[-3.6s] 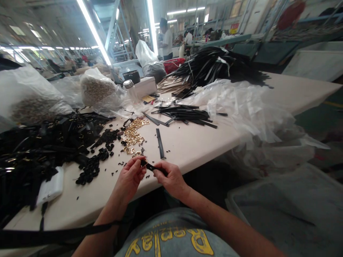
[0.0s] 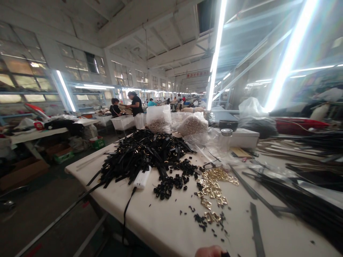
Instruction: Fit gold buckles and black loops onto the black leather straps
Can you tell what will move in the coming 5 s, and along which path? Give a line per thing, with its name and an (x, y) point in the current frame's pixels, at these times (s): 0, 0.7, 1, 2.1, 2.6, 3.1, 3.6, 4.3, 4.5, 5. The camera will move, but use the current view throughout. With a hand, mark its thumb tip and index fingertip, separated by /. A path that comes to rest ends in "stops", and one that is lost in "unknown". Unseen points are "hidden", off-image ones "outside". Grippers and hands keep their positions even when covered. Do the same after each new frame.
black leather strap: hidden hidden outside (253, 241) (253, 238) (237, 237) (234, 236) (231, 242) (232, 246) outside

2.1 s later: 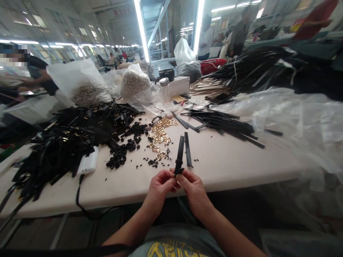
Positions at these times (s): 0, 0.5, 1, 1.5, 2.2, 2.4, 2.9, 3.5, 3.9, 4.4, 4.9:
black leather strap: (180, 155) (179, 153) (172, 158) (170, 159) (168, 164) (169, 166) (171, 172) (170, 172) (169, 169) (169, 167) (163, 170)
small black loop: hidden hidden hidden hidden (165, 178) (168, 179) (173, 184) (172, 184) (173, 184) (175, 184) (173, 181)
left hand: (177, 179)/(173, 180) (139, 149)/(139, 149) (137, 148)/(138, 149) (140, 151)/(141, 149) (166, 178)/(164, 174) (167, 178)/(165, 176) (169, 182)/(168, 179) (172, 187)/(170, 183) (172, 188)/(169, 184) (174, 188)/(175, 184) (166, 175)/(165, 172)
right hand: (176, 175)/(172, 173) (181, 175)/(178, 178) (179, 176)/(177, 182) (176, 179)/(177, 185) (173, 183)/(178, 190) (173, 185)/(177, 190) (175, 189)/(180, 194) (174, 188)/(175, 193) (175, 189)/(171, 191) (174, 190)/(175, 192) (174, 187)/(174, 191)

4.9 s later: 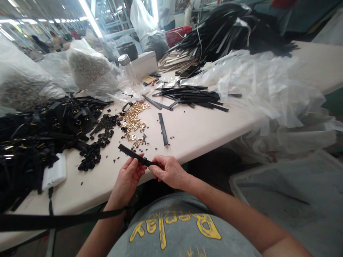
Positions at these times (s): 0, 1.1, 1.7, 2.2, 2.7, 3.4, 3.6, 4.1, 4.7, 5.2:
black leather strap: (136, 156) (130, 157) (86, 157) hidden hidden hidden hidden hidden hidden hidden
black leather strap: (163, 129) (163, 129) (163, 129) (162, 123) (147, 142) (141, 161) (151, 159) (151, 166) (153, 169) (156, 171)
small black loop: (148, 163) (146, 165) (99, 155) hidden hidden hidden hidden hidden hidden hidden
left hand: (139, 159)/(141, 157) (143, 162)/(146, 160) (89, 151)/(94, 151) (67, 157)/(64, 151) (124, 151)/(129, 145) (120, 162)/(121, 155) (134, 169)/(135, 168) (146, 166)/(145, 162) (141, 167)/(141, 159) (144, 172)/(148, 172)

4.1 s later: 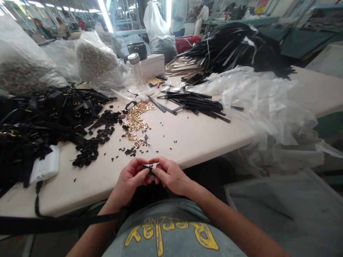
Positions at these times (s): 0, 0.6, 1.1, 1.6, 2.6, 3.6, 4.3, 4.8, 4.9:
black leather strap: (152, 169) (154, 172) (157, 175) (154, 171) (160, 168) (165, 165) (162, 165) stops
pile of black loops: (93, 145) (93, 145) (93, 145) (93, 145) (93, 145) (109, 139) (108, 137) (112, 142) (112, 142)
left hand: (148, 169)/(146, 164) (143, 169)/(143, 161) (146, 175)/(149, 175) (144, 168)/(144, 175) (95, 136)/(94, 131) (120, 121)/(120, 117) (114, 156)/(113, 145) (131, 131)/(132, 131) (132, 132)/(133, 132)
right hand: (152, 171)/(148, 165) (155, 175)/(154, 173) (155, 175)/(155, 177) (153, 174)/(153, 173) (160, 168)/(160, 172) (164, 164)/(163, 167) stops

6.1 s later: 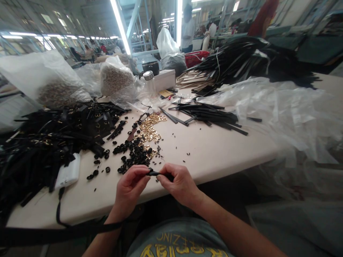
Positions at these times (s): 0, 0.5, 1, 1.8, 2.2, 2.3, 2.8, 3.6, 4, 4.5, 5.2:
black leather strap: (162, 175) (159, 185) (158, 186) (165, 185) (172, 177) (173, 176) (175, 175) (179, 171) (177, 175) (182, 175) (185, 182)
gold buckle: hidden hidden hidden hidden hidden hidden hidden (156, 161) (164, 168) (179, 174) (182, 179)
small black loop: (150, 172) (147, 184) (154, 185) hidden hidden hidden hidden hidden hidden hidden hidden
left hand: (148, 177)/(148, 173) (145, 180)/(146, 177) (154, 188)/(153, 181) (156, 182)/(156, 186) (146, 160)/(147, 157) (147, 159)/(147, 156) (153, 155)/(151, 156) (156, 163)/(153, 163) (163, 171)/(159, 168) (172, 178)/(172, 176) (179, 185)/(177, 182)
right hand: (159, 177)/(161, 181) (159, 184)/(160, 190) (160, 187)/(163, 191) (168, 187)/(171, 193) (178, 183)/(174, 185) (176, 182)/(174, 186) (176, 180)/(178, 185) (178, 175)/(176, 178) (179, 177)/(175, 174) (180, 179)/(177, 183) (183, 188)/(183, 192)

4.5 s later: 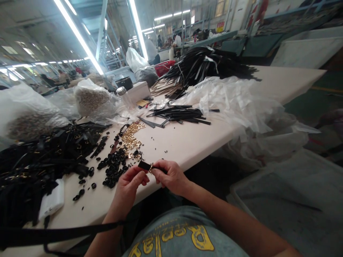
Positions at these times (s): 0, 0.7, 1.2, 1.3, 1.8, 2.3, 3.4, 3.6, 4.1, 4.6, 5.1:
black leather strap: (153, 168) (156, 173) (151, 177) (151, 177) (148, 176) (148, 176) (156, 177) (155, 180) (145, 172) (146, 162) (143, 148)
gold buckle: (151, 168) (154, 172) (150, 176) (150, 177) (150, 178) (148, 176) (151, 178) (149, 181) (142, 177) (147, 173) (150, 164)
left hand: (144, 172)/(146, 172) (151, 177)/(151, 176) (147, 177)/(145, 175) (148, 177)/(146, 176) (143, 175)/(143, 176) (145, 175)/(144, 175) (149, 181)/(153, 173) (150, 185)/(150, 179) (142, 178)/(142, 179) (146, 175)/(147, 177) (133, 173)/(135, 173)
right hand: (150, 172)/(151, 175) (154, 178)/(156, 182) (154, 182)/(151, 185) (153, 182)/(150, 185) (151, 178)/(154, 183) (155, 180)/(154, 182) (154, 181)/(154, 183) (152, 184)/(154, 187) (149, 167)/(147, 167) (143, 174)/(142, 173) (147, 166)/(147, 167)

